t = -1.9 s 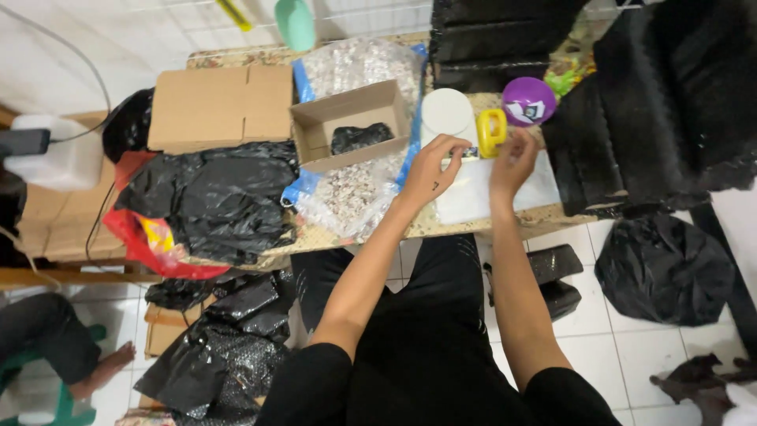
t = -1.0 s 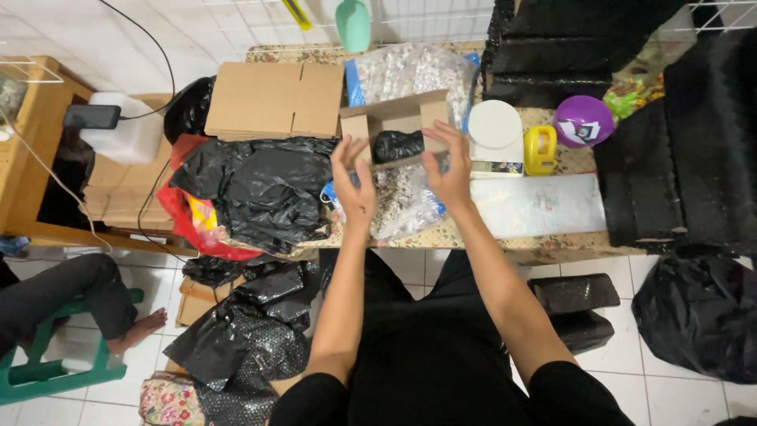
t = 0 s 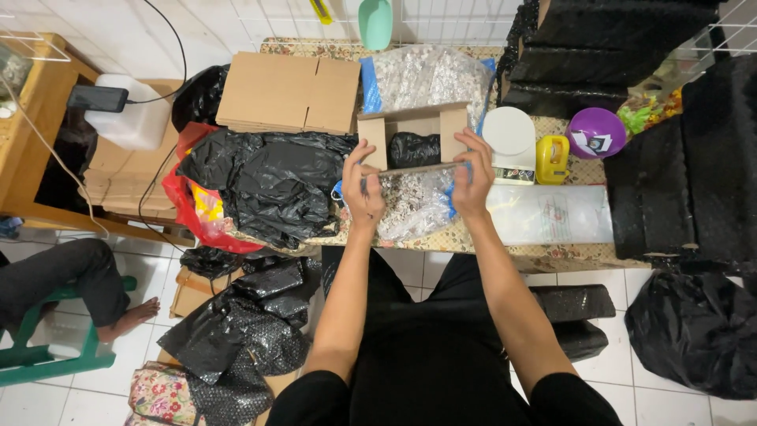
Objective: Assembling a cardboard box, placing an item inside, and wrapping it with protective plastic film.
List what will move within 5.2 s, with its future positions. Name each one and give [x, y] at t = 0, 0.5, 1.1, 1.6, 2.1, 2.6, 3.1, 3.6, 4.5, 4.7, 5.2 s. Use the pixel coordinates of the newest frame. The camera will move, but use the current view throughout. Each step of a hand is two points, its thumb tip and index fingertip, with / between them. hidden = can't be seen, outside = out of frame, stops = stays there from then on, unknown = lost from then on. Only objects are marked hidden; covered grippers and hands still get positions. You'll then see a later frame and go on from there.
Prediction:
small round sticker: hidden hidden hidden [517, 138] [436, 165] [434, 157] [429, 160] [434, 154] [412, 149] stops
left hand: [375, 172]/[381, 174] [380, 160]/[370, 143] [379, 157]/[358, 138] [392, 153]/[379, 147] [434, 158]/[435, 154] [423, 153]/[421, 145] [426, 146]/[420, 137] [431, 153]/[424, 127] [408, 178]/[411, 176] [409, 179]/[411, 175] [386, 154]/[368, 127]
right hand: [458, 164]/[454, 158] [582, 130]/[581, 131] [583, 125]/[585, 126] [526, 143]/[502, 151] [460, 160]/[445, 181] [445, 156]/[463, 145] [434, 166]/[450, 151] [441, 154]/[449, 140] [423, 151]/[413, 149] [419, 152]/[413, 145] [444, 153]/[453, 126]

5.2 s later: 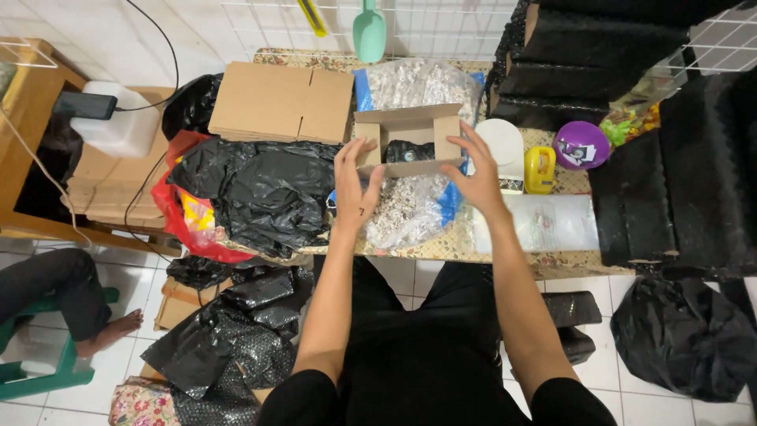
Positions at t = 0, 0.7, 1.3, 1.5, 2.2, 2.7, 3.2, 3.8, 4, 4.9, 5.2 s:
left hand: [382, 164]/[366, 137] [404, 152]/[412, 141] [424, 126]/[408, 120] [425, 125]/[407, 120] [423, 131]/[430, 118] [535, 193]/[552, 176] [549, 171]/[555, 167] [546, 166]/[552, 156] [547, 166]/[551, 155] [553, 178]/[557, 166] [549, 177]/[551, 161]
right hand: [438, 163]/[448, 137] [438, 161]/[466, 121] [440, 156]/[445, 130] [441, 155]/[444, 130] [561, 178]/[566, 172] [556, 181]/[558, 181] [556, 182]/[561, 179] [541, 172]/[542, 173] [545, 169]/[544, 171] [555, 183]/[558, 189] [553, 183]/[555, 190]

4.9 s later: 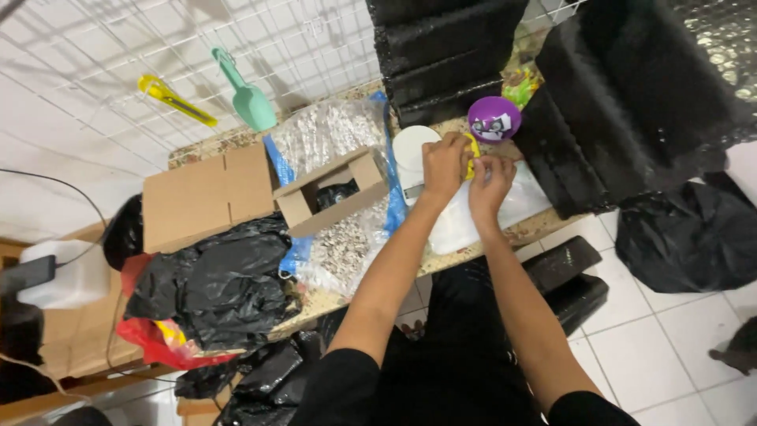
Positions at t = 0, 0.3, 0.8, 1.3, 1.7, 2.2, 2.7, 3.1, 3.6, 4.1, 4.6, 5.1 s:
strip of clear tape: hidden hidden hidden hidden hidden hidden hidden hidden [420, 178] [367, 192] [343, 198] [334, 202]
left hand: [471, 153]/[470, 141] [468, 153]/[463, 138] [468, 149]/[467, 139] [469, 148]/[470, 139] [469, 147]/[471, 136] [467, 146]/[468, 136] [465, 146]/[470, 138] [466, 147]/[468, 137] [417, 176]/[422, 173] [362, 198]/[361, 193] [316, 216]/[319, 205] [310, 208]/[295, 177]
right hand: [473, 157]/[478, 161] [470, 158]/[475, 163] [471, 166]/[484, 161] [473, 172]/[484, 162] [474, 174]/[488, 161] [475, 169]/[483, 159] [475, 168]/[479, 158] [479, 170]/[485, 159] [425, 178]/[432, 156] [369, 195]/[368, 187] [366, 185]/[369, 188] [354, 190]/[355, 192]

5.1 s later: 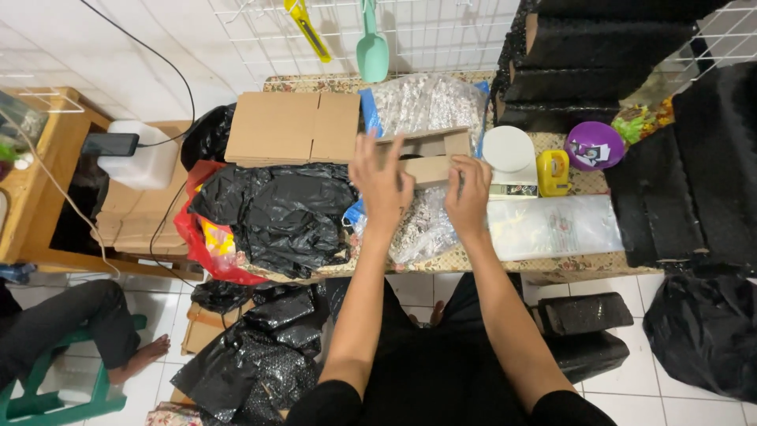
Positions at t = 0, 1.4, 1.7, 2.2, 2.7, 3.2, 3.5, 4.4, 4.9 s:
strip of clear tape: [428, 172] [415, 139] [418, 139] [416, 136] [417, 140] [418, 154] [417, 151] [412, 151] hidden
left hand: [401, 169]/[404, 133] [406, 142]/[414, 140] [423, 147]/[416, 148] [415, 142]/[412, 148] [415, 142]/[415, 150] [409, 151]/[418, 127] [406, 153]/[412, 139] [399, 150]/[406, 150] [412, 181]/[413, 166]
right hand: [452, 166]/[452, 168] [423, 144]/[424, 149] [427, 143]/[423, 146] [425, 143]/[421, 139] [425, 144]/[422, 144] [425, 152]/[427, 155] [422, 153]/[428, 153] [419, 154]/[433, 139] [446, 155]/[443, 152]

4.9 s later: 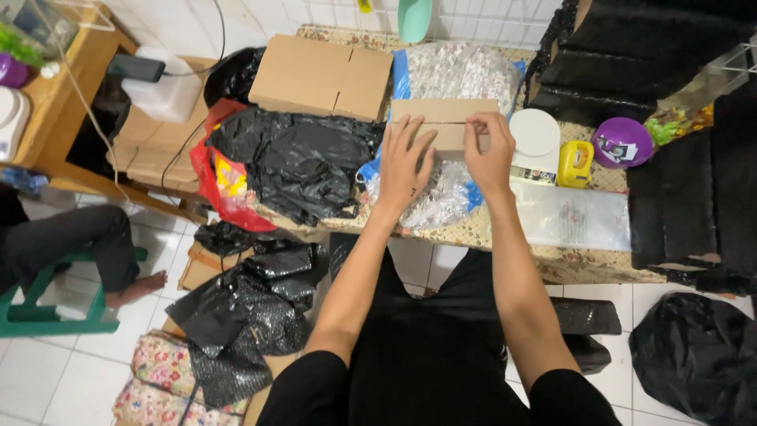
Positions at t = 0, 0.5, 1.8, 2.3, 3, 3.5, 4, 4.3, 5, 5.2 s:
small cardboard box: [444, 129] [445, 133] [482, 110] stops
long black bubble wrap sheet: [240, 296] [240, 296] [223, 298] [222, 300] [217, 296] [200, 320] [185, 329] [198, 256] [253, 228] [359, 192]
left hand: [432, 147]/[435, 132] [428, 153]/[435, 132] [258, 310]/[254, 302] [256, 306]/[250, 294] [234, 324]/[230, 322] [179, 389]/[183, 398] [155, 396]/[155, 379] [254, 317]/[247, 302] [342, 205]/[323, 187] [431, 194]/[417, 163]
right hand: [471, 125]/[469, 121] [456, 144]/[452, 143] [266, 302]/[261, 298] [265, 295]/[252, 291] [248, 302]/[232, 298] [257, 292]/[252, 285] [205, 284]/[218, 289] [203, 265]/[197, 252] [317, 245]/[314, 210] [420, 189]/[421, 156]

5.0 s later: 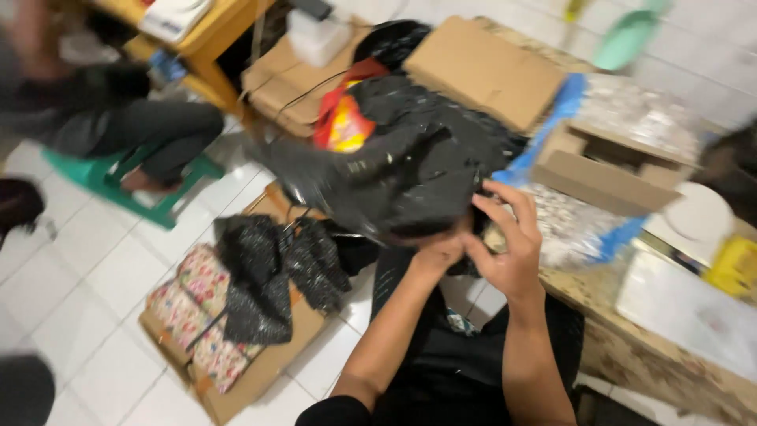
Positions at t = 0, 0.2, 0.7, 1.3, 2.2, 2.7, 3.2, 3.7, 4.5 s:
small cardboard box: [609, 169] [609, 169] [609, 169] [609, 169] [609, 169] [609, 169] [586, 183] [584, 204] [651, 216]
long black bubble wrap sheet: [378, 189] [514, 197] [732, 222] [729, 187] [682, 143] [591, 138] [594, 141] [643, 148] [616, 144]
left hand: [470, 204]/[456, 179] [608, 230]/[605, 191] outside/[733, 153] [718, 151]/[733, 100] [613, 146]/[589, 96] [559, 123]/[525, 127] [553, 123]/[531, 132] [604, 158]/[607, 164] [568, 137]/[569, 126]
right hand: [455, 232]/[470, 196] [584, 220]/[606, 187] outside outside outside [688, 163]/[675, 149] [658, 174]/[709, 154] [659, 176]/[664, 164] outside

